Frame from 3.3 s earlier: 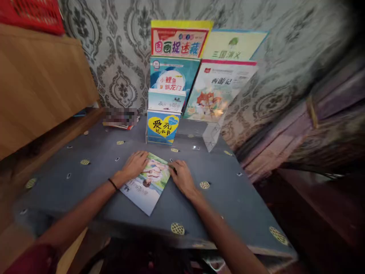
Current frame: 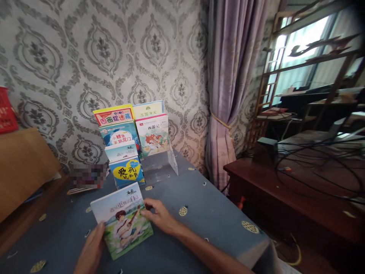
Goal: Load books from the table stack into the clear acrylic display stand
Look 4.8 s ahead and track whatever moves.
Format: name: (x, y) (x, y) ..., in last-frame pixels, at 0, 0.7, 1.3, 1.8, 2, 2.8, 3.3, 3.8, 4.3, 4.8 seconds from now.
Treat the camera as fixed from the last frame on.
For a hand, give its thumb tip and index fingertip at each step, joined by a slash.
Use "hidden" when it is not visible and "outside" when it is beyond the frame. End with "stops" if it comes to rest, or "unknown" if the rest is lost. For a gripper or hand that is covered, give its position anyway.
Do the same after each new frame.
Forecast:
pastel book with boy on cover: (123, 221) (143, 188) (151, 179) (156, 143) (160, 143) (163, 147) (161, 150) stops
right hand: (140, 211)/(137, 212) (158, 184)/(155, 184) (165, 174)/(161, 174) (168, 141)/(163, 139) (168, 142)/(165, 140) (170, 145)/(166, 143) (171, 145)/(168, 141) (170, 147)/(169, 140) (172, 145)/(170, 141) (172, 146)/(169, 145)

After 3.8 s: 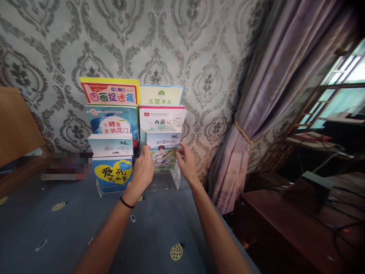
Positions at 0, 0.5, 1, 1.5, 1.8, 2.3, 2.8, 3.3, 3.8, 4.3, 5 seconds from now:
pastel book with boy on cover: (163, 150) (163, 150) (163, 151) (162, 151) (163, 151) (164, 151) (165, 153) (168, 156) (170, 154) (166, 155) (166, 155)
left hand: (148, 158)/(151, 148) (148, 158)/(151, 148) (148, 157)/(150, 147) (148, 158)/(149, 145) (148, 158)/(149, 146) (151, 160)/(152, 147) (154, 159)/(153, 148) (155, 158)/(157, 153) (153, 155)/(157, 151) (65, 147)/(71, 140) (82, 169)/(78, 162)
right hand: (177, 152)/(177, 143) (179, 151)/(178, 144) (179, 152)/(176, 148) (178, 153)/(174, 151) (178, 153)/(173, 151) (178, 151)/(175, 149) (181, 152)/(176, 149) (184, 150)/(179, 148) (195, 141)/(191, 137) (99, 223)/(86, 225) (93, 267)/(86, 266)

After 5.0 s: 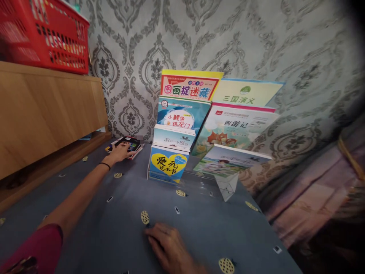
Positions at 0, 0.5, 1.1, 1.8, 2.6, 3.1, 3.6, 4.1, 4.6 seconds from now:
red and black folk culture magazine: (127, 145) (124, 149) (112, 178) (132, 231) (145, 236) (143, 234) (142, 234) (141, 241) (142, 240)
left hand: (134, 152)/(131, 145) (128, 155)/(130, 151) (115, 185)/(116, 187) (120, 209)/(123, 199) (134, 230)/(145, 213) (134, 228)/(145, 211) (123, 211)/(133, 209) (132, 189)/(136, 191) (132, 191)/(135, 194)
right hand: (151, 240)/(143, 235) (150, 237)/(142, 235) (149, 237)/(140, 236) (149, 237)/(147, 221) (143, 239)/(140, 220) (139, 239)/(137, 215) (138, 239)/(136, 221) outside/(94, 257) outside/(93, 256)

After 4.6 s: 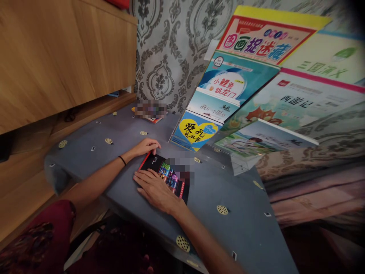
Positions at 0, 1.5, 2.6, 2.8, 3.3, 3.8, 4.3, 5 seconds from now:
left hand: (159, 146)/(160, 150) (160, 146)/(161, 150) (158, 140)/(159, 144) (158, 141)/(159, 144) (159, 143)/(159, 145) (154, 151)/(157, 152) (158, 159)/(160, 159) (158, 159)/(161, 157)
right hand: (136, 190)/(131, 178) (138, 182)/(138, 168) (139, 168)/(141, 157) (140, 166)/(143, 155) (141, 164)/(145, 153) (144, 167)/(147, 155) (153, 170)/(157, 157) (162, 172)/(167, 161)

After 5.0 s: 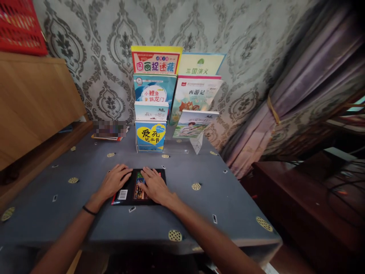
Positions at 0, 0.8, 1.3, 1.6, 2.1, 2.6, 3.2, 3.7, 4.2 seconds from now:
left hand: (130, 173)/(133, 170) (130, 172)/(133, 170) (129, 172)/(133, 170) (130, 172)/(133, 170) (130, 172)/(133, 170) (130, 172)/(133, 169) (130, 172)/(133, 170) (138, 197)/(141, 184) (140, 205)/(144, 191)
right hand: (138, 183)/(140, 171) (155, 181)/(155, 170) (167, 197)/(161, 183) (167, 198)/(160, 185) (167, 207)/(159, 197) (163, 183)/(159, 173) (167, 196)/(159, 187) (163, 212)/(158, 191) (162, 203)/(156, 192)

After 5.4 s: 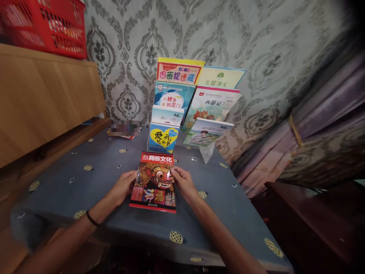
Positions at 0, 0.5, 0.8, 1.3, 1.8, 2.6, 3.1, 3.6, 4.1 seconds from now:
left hand: (142, 171)/(141, 180) (139, 171)/(142, 167) (140, 173)/(145, 162) (141, 172)/(145, 162) (141, 172)/(146, 166) (167, 179)/(171, 171) (170, 187)/(174, 181) (171, 208)/(179, 198) (169, 221)/(184, 212)
right hand: (169, 169)/(166, 172) (160, 175)/(157, 172) (144, 175)/(137, 166) (148, 175)/(146, 166) (164, 170)/(161, 164) (175, 160)/(169, 156) (174, 160)/(168, 158) (174, 160)/(167, 158) (169, 164)/(164, 161)

